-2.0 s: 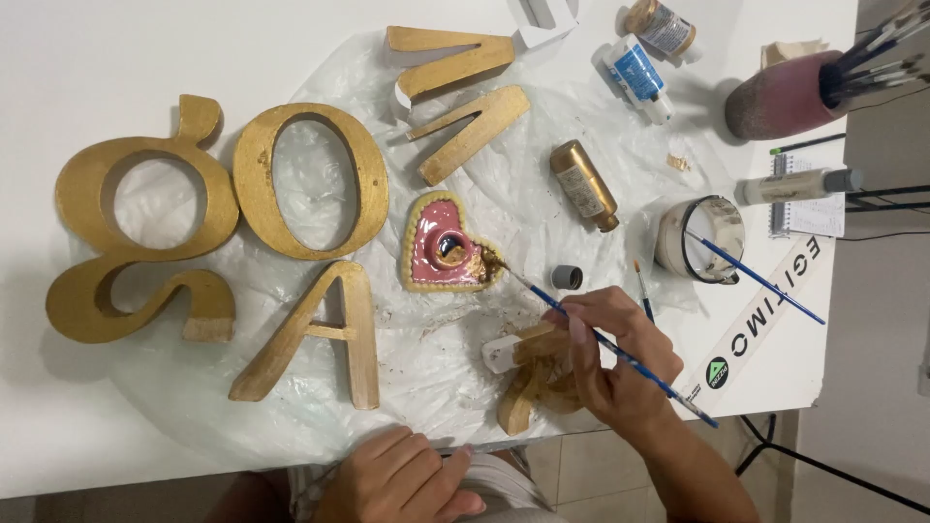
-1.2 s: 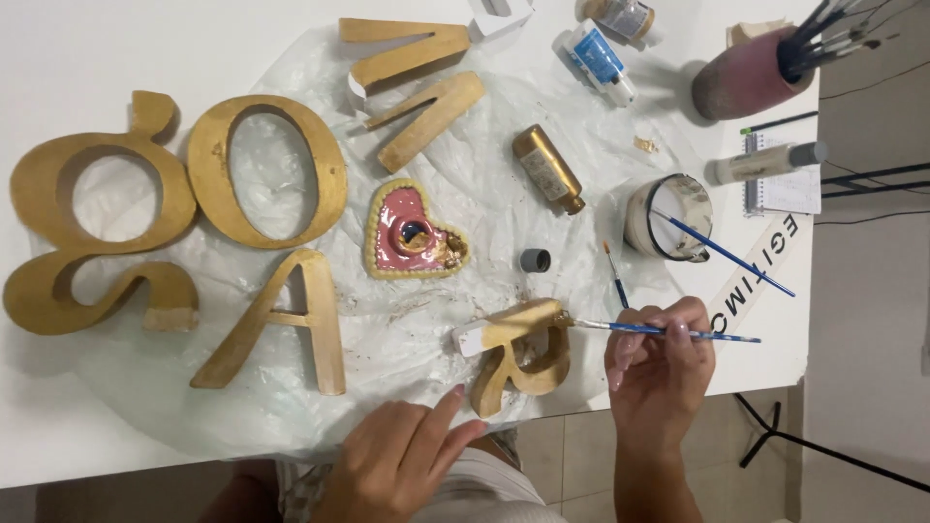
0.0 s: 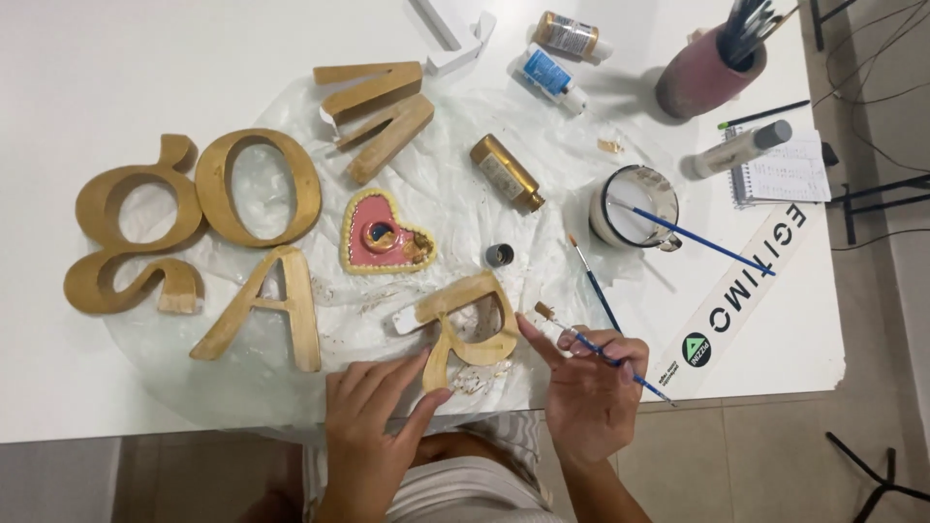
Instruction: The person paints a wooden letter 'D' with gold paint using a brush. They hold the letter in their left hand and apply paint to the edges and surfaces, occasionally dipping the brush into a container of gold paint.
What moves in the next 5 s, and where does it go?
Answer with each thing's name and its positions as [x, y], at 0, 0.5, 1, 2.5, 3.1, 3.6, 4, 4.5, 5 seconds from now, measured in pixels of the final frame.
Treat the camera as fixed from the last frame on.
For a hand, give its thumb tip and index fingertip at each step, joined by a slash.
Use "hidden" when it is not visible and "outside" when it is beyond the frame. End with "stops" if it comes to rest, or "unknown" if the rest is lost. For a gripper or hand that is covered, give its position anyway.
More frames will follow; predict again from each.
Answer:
gold and white wooden letter R: [459, 323] [463, 325] [474, 345] stops
paint-flecked blue flat paintbrush: [606, 356] [649, 360] [606, 318] [493, 453] [506, 467] [550, 443] [524, 458] [492, 454] [481, 453]
left hand: [449, 392]/[428, 353] [427, 375]/[404, 341] [422, 373]/[409, 380] [415, 375]/[411, 362] [414, 371]/[411, 349] [418, 370]/[411, 348] [419, 375]/[409, 363] [418, 371]/[412, 345] [416, 372]/[414, 344]
right hand: [624, 367]/[606, 359] [678, 372]/[658, 365] [603, 319]/[586, 320] [484, 463]/[487, 444] [493, 464]/[494, 444] [545, 457]/[531, 436] [521, 473]/[508, 444] [494, 465]/[486, 443] [473, 456]/[466, 431]

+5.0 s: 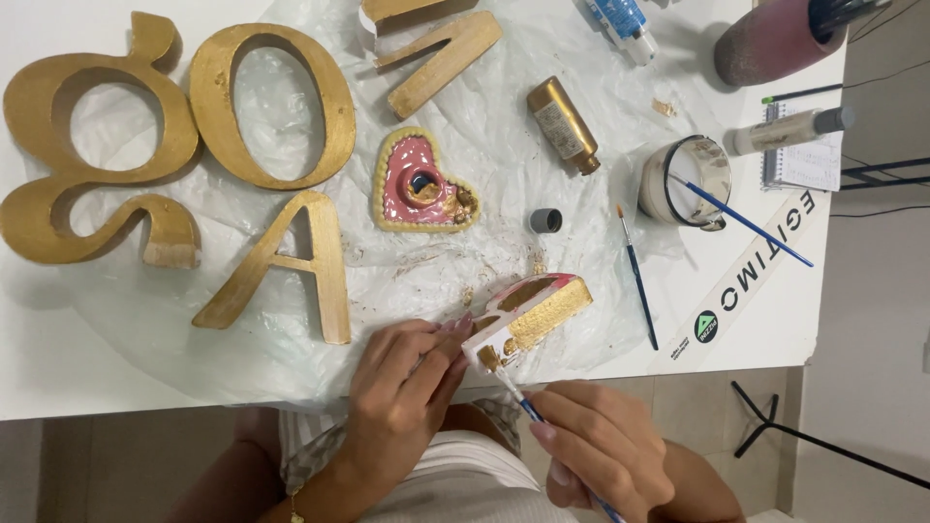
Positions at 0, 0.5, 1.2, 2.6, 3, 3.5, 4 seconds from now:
paint-flecked blue flat paintbrush: [565, 452] [587, 444] [610, 450] [567, 457] [570, 457] [586, 457] [609, 454]
left hand: [464, 350]/[465, 320] [467, 346]/[462, 321] [462, 346]/[462, 321] [467, 351]/[462, 328] [464, 351]/[450, 353] [470, 347]/[461, 330] [466, 345]/[463, 320]
right hand: [557, 456]/[542, 426] [576, 440]/[562, 418] [603, 436]/[584, 423] [561, 452]/[542, 428] [568, 467]/[553, 442] [586, 453]/[570, 432] [599, 426]/[579, 422]

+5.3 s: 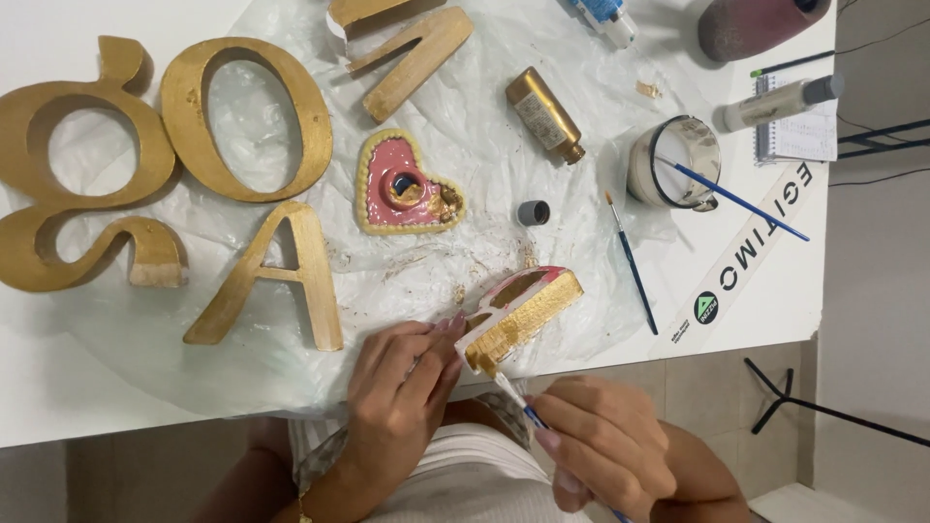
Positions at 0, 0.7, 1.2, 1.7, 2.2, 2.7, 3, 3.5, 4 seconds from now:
paint-flecked blue flat paintbrush: [567, 453] [591, 445] [604, 449] [618, 436] [639, 431] [643, 435] [649, 431] [650, 417] [666, 421]
left hand: [459, 349]/[446, 344] [463, 345]/[453, 329] [460, 342]/[457, 327] [456, 341]/[453, 342] [462, 340]/[450, 348] [461, 341]/[453, 340] stops
right hand: [572, 464]/[550, 435] [574, 431]/[560, 410] [605, 447]/[586, 425] [600, 411]/[581, 398] [615, 401]/[599, 389] [627, 402]/[607, 394] [632, 394]/[613, 389] [623, 384]/[608, 370] [650, 391]/[622, 379]

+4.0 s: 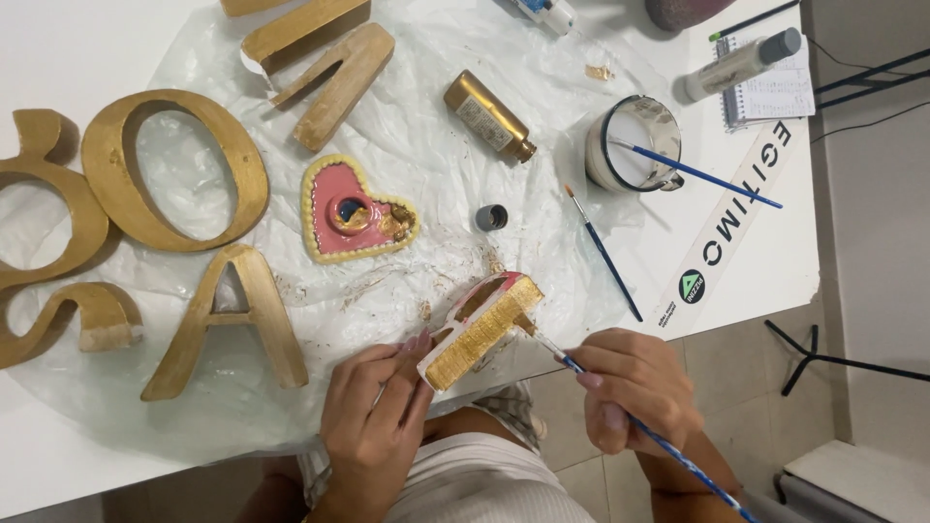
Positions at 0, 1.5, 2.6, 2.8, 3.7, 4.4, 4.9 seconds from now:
paint-flecked blue flat paintbrush: [636, 423] [618, 386] [667, 403] [663, 419] [627, 421] [611, 434] [615, 429]
left hand: [423, 359]/[418, 363] [423, 358]/[416, 365] [429, 360]/[420, 344] [428, 361]/[421, 355] stops
right hand: [618, 393]/[591, 383] [595, 361]/[585, 356] [629, 361]/[610, 361] [615, 368]/[594, 368] [601, 390]/[581, 382] [595, 414]/[578, 404] [598, 409]/[582, 398]

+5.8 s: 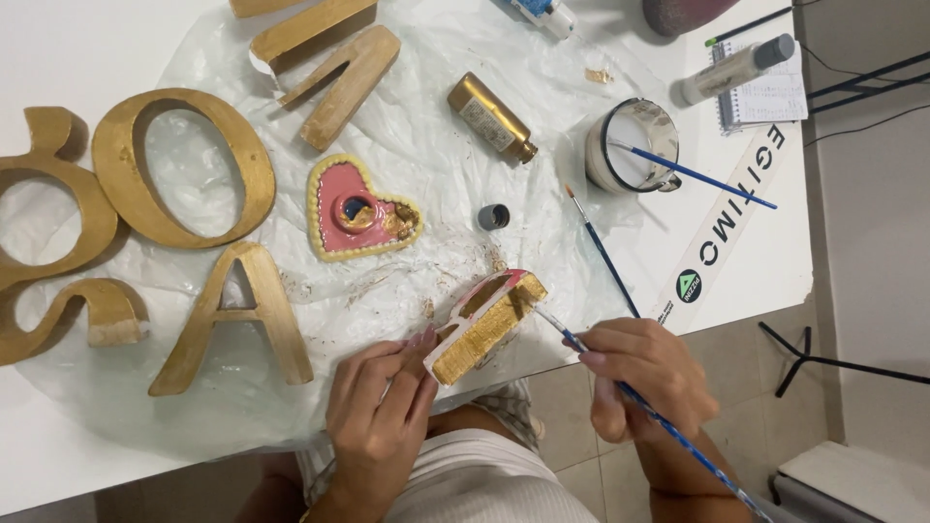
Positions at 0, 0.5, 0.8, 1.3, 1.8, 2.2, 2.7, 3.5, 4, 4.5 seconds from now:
paint-flecked blue flat paintbrush: [642, 407] [713, 346] [563, 169] [626, 148] [689, 364] [673, 397] [576, 380] [578, 385] [680, 384] [693, 360]
left hand: [429, 357]/[420, 370] [433, 354]/[423, 359] [427, 357]/[422, 376] [432, 358]/[424, 369] [432, 360]/[426, 343] [435, 354]/[424, 373] [427, 356]/[424, 359] [429, 352]/[426, 349] [431, 355]/[424, 357] [432, 356]/[424, 359]
right hand: [611, 366]/[595, 361] [670, 326]/[658, 319] [522, 225]/[509, 244] [586, 190]/[576, 200] [647, 330]/[631, 313] [638, 362]/[619, 350] [564, 356]/[561, 346] [566, 369]/[568, 365] [665, 375]/[652, 370] [625, 317]/[602, 303]

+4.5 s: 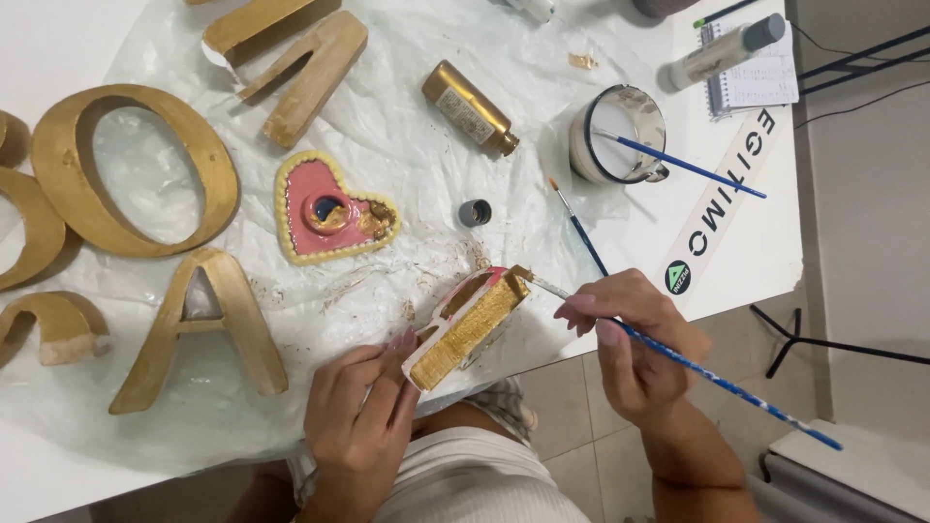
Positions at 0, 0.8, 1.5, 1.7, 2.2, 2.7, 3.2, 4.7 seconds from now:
paint-flecked blue flat paintbrush: [677, 360] [646, 407] [640, 423] [634, 411] [651, 406] [644, 423] [601, 428] [569, 449]
right hand: [606, 316]/[584, 302] [596, 357]/[565, 339] [595, 375]/[567, 364] [582, 355]/[555, 343] [608, 356]/[580, 341] [591, 373]/[561, 365] [563, 383]/[535, 368] [535, 412]/[505, 397]

